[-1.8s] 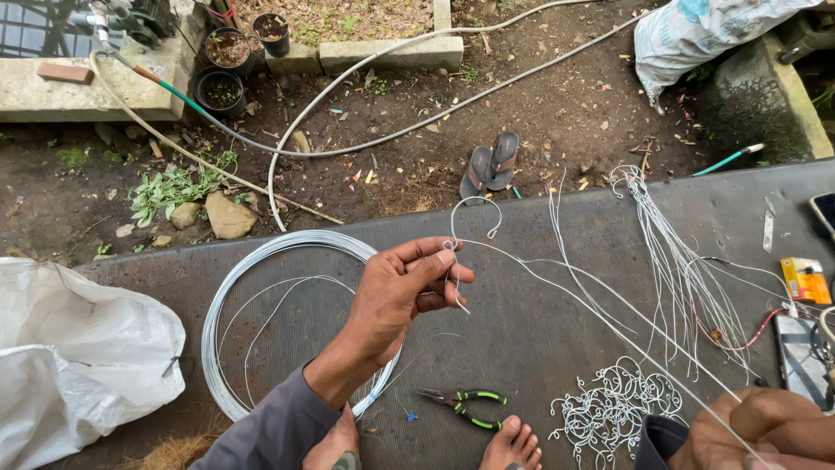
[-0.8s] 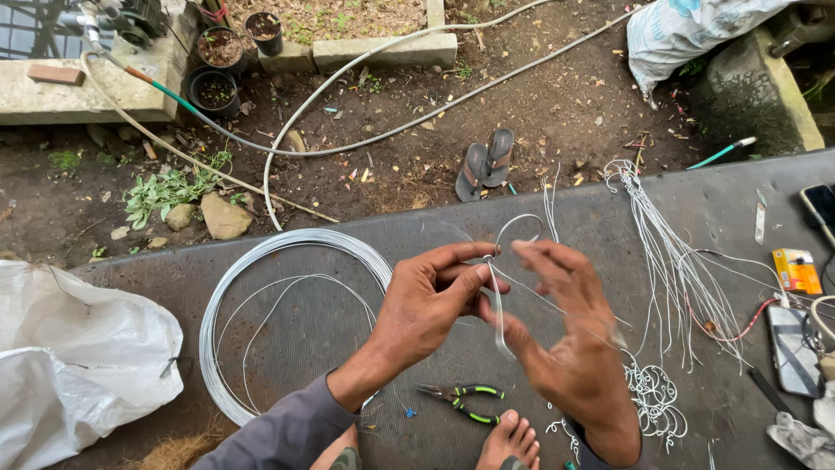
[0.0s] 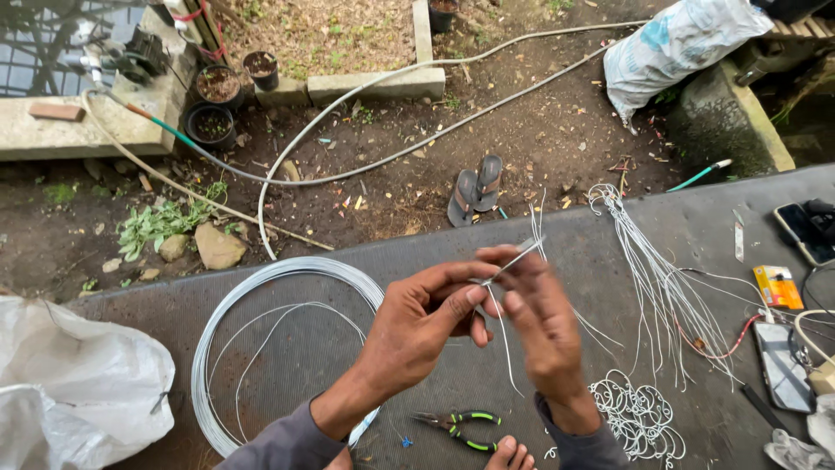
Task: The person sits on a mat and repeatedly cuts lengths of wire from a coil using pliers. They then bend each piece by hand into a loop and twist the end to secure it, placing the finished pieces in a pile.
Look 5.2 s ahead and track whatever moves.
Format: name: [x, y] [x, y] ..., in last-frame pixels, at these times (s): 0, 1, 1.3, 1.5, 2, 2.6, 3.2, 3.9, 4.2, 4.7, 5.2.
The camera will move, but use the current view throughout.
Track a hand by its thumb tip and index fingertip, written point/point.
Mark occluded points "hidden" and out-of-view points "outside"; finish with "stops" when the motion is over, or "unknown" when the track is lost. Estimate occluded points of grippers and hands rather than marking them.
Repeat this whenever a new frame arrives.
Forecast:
wire hook with long wire strands: [491, 279] [483, 272] [491, 279] [494, 288] [491, 287] [482, 280] [476, 266] [483, 290] [482, 290] [464, 270] [517, 362]
left hand: [474, 291]/[495, 271] [483, 294]/[493, 269] [487, 294]/[505, 286] [487, 305]/[501, 299] [485, 301]/[509, 282] [481, 292]/[493, 292] [469, 277]/[470, 269] [471, 299]/[484, 317] [467, 300]/[481, 322] [453, 282]/[462, 307] [506, 360]/[493, 388]
right hand: [516, 298]/[507, 252] [501, 255]/[509, 252] [507, 261]/[512, 260] [509, 271]/[520, 273] [507, 273]/[517, 274] [498, 267]/[510, 260] [495, 299]/[480, 302] [499, 299]/[497, 281] [498, 296]/[500, 279] [505, 301]/[500, 291] [510, 334]/[511, 331]

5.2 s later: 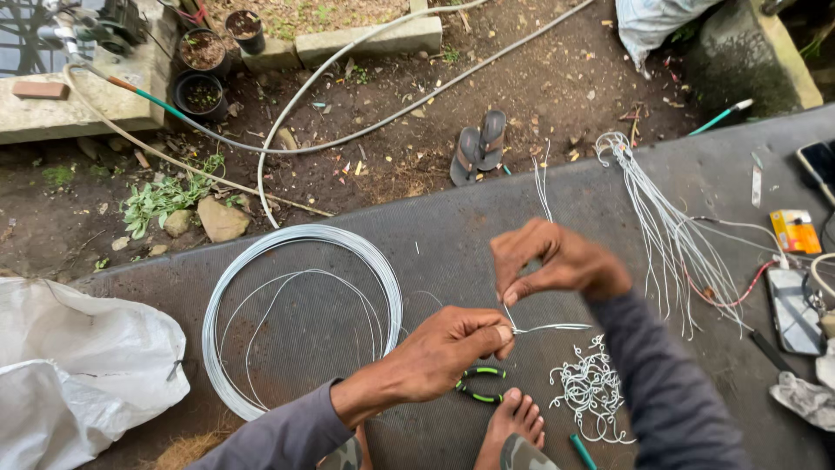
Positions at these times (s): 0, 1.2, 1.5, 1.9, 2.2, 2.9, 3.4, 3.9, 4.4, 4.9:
wire hook with long wire strands: [517, 332] [529, 351] [494, 326] [487, 259] [497, 279] [508, 305] [507, 296] [492, 270] [505, 284] [496, 273]
left hand: [504, 331]/[493, 359] [518, 349]/[506, 371] [488, 319]/[483, 337] [478, 270]/[488, 291] [485, 283]/[492, 303] [497, 306]/[514, 320] [492, 303]/[507, 290] [477, 277]/[486, 266] [490, 289]/[498, 274] [478, 281]/[487, 268]
right hand: [509, 304]/[510, 301] [529, 333]/[518, 321] [507, 320]/[515, 307] [505, 292]/[508, 282] [512, 299]/[510, 293] [538, 320]/[555, 262] [536, 296]/[538, 280] [538, 291]/[537, 265] [539, 295]/[540, 277] [542, 277]/[505, 301]

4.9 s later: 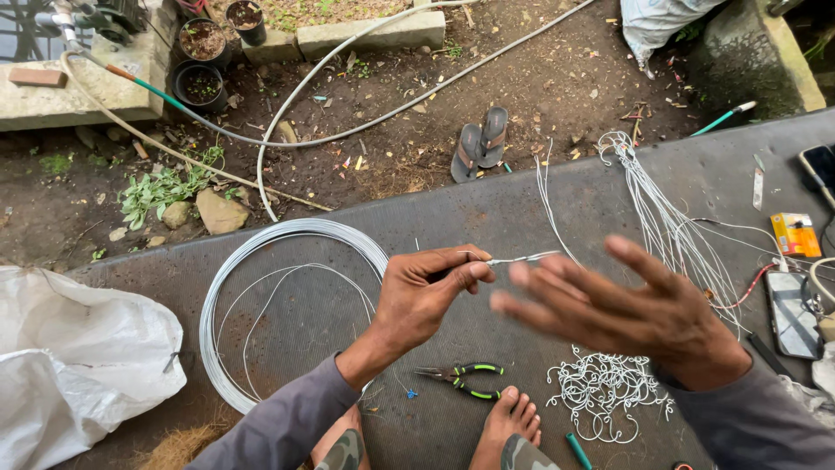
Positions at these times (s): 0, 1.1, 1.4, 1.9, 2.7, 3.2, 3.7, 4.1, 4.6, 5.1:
wire hook with long wire strands: [496, 262] [501, 266] [503, 277] [501, 273] [496, 271] [490, 269] [501, 250] [468, 194] [422, 206] [417, 291]
left hand: [478, 270]/[487, 258] [481, 272]/[490, 260] [486, 279]/[496, 268] [485, 279]/[491, 264] [475, 279]/[481, 264] [480, 282]/[483, 263] [480, 271]/[487, 249] [462, 229]/[480, 214] [433, 229]/[438, 206] [321, 280]/[365, 248]
right hand: [543, 267]/[504, 291] [554, 275]/[518, 269] [541, 306]/[507, 295] [533, 313]/[540, 284] [538, 289]/[506, 271] [515, 273]/[524, 259] [537, 236]/[536, 234] [445, 303]/[489, 215] [460, 294]/[433, 298] [472, 307]/[460, 293]

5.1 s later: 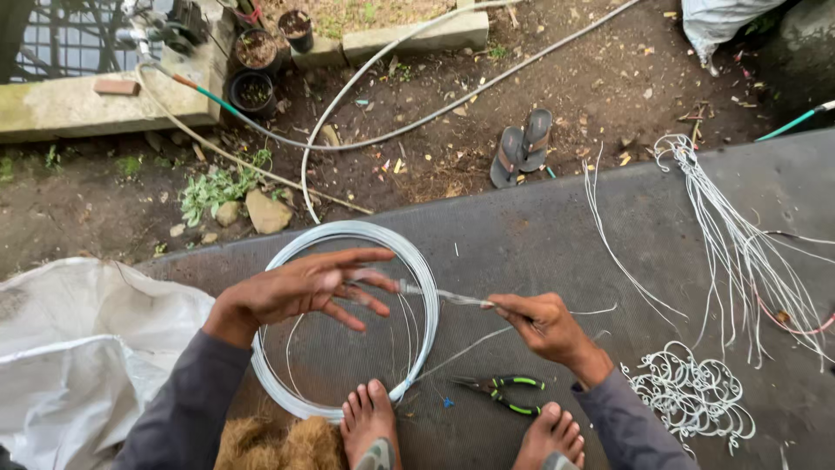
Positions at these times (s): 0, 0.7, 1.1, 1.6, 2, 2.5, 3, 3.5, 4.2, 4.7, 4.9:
wire hook with long wire strands: [446, 296] [436, 302] [436, 300] [433, 310] [443, 322] [443, 323] [445, 331] [437, 317] [430, 302] [442, 319] [445, 328]
green and black pliers: [500, 390] [500, 390] [482, 354] [459, 364] [442, 310] [446, 294] [452, 295] [448, 303] [451, 302] [458, 293] [457, 297]
left hand: [351, 283]/[395, 253] [418, 311]/[422, 314] [412, 307]/[418, 325] [414, 313]/[422, 330] [420, 322]/[428, 341] [421, 322]/[427, 340] [422, 327]/[429, 345] [420, 325]/[428, 339] [409, 308]/[419, 325] [419, 324]/[429, 338] [421, 333]/[429, 347]
right hand: [501, 315]/[489, 301] [484, 404]/[472, 354] [497, 397]/[499, 356] [458, 397]/[446, 379] [425, 327]/[431, 301] [430, 306]/[440, 285] [442, 293]/[449, 285] [431, 316]/[442, 303] [446, 320]/[442, 290] [448, 297]/[451, 280] [449, 299]/[450, 283]

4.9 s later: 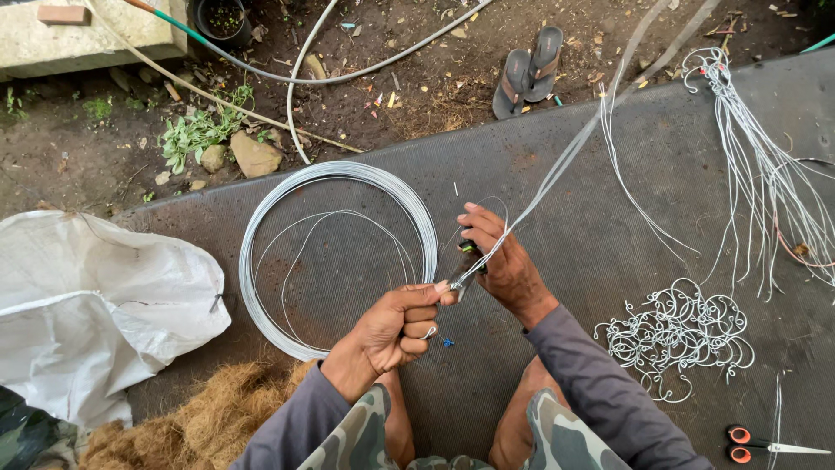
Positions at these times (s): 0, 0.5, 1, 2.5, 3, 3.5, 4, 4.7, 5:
wire hook with long wire strands: [462, 281] [466, 297] [457, 272] [477, 225] [536, 166] [545, 152] [560, 147] [479, 108] [499, 97]
green and black pliers: [472, 256] [472, 265] [471, 280] [488, 328] [497, 351] stops
left hand: [435, 286]/[444, 302] [441, 295]/[447, 313] [443, 281]/[448, 294] [456, 228]/[443, 211] [585, 127]/[601, 88] [614, 65]/[575, 75] [563, 149]/[580, 136] outside/[496, 20] outside/[522, 1]
right hand: [467, 249]/[468, 233] [463, 248]/[466, 240] [462, 282]/[467, 260] [486, 332]/[496, 320] [537, 280]/[523, 254] [529, 216]/[531, 208] [561, 178]/[543, 211] [486, 257]/[467, 271] [509, 267]/[486, 278]

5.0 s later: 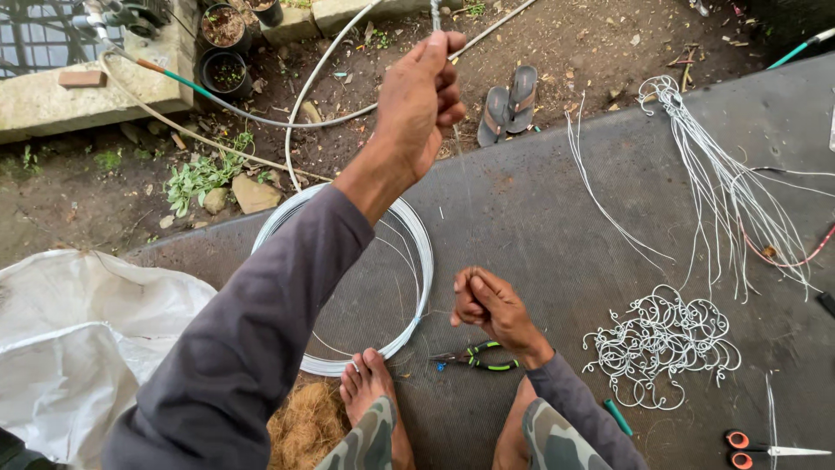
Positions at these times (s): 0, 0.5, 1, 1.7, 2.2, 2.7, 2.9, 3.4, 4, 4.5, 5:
wire hook with long wire strands: [454, 131] [464, 161] [389, 152] [343, 175] [340, 193] [349, 200] [349, 197] [352, 196] [351, 195] [349, 196] [354, 168]
green and black pliers: [476, 358] [476, 358] [476, 358] [436, 334] [429, 306] [422, 309] [422, 309] [428, 307] [433, 333] [436, 330] [454, 345]
left hand: [437, 42]/[464, 54] [483, 258]/[486, 248] [430, 219]/[437, 220] [398, 218]/[402, 216] [389, 230]/[392, 226] [383, 237]/[389, 235] [385, 236]/[391, 235] [390, 236]/[395, 236] [384, 235]/[390, 233] [384, 235]/[390, 233] [396, 247]/[402, 245]
right hand: [480, 280]/[460, 292] [480, 262]/[466, 274] [498, 388]/[492, 345] [419, 344]/[413, 352] [421, 304]/[407, 316] [415, 305]/[407, 326] [416, 306]/[409, 327] [418, 300]/[410, 323] [425, 332]/[409, 350] [426, 329]/[420, 354] [443, 359]/[445, 377]

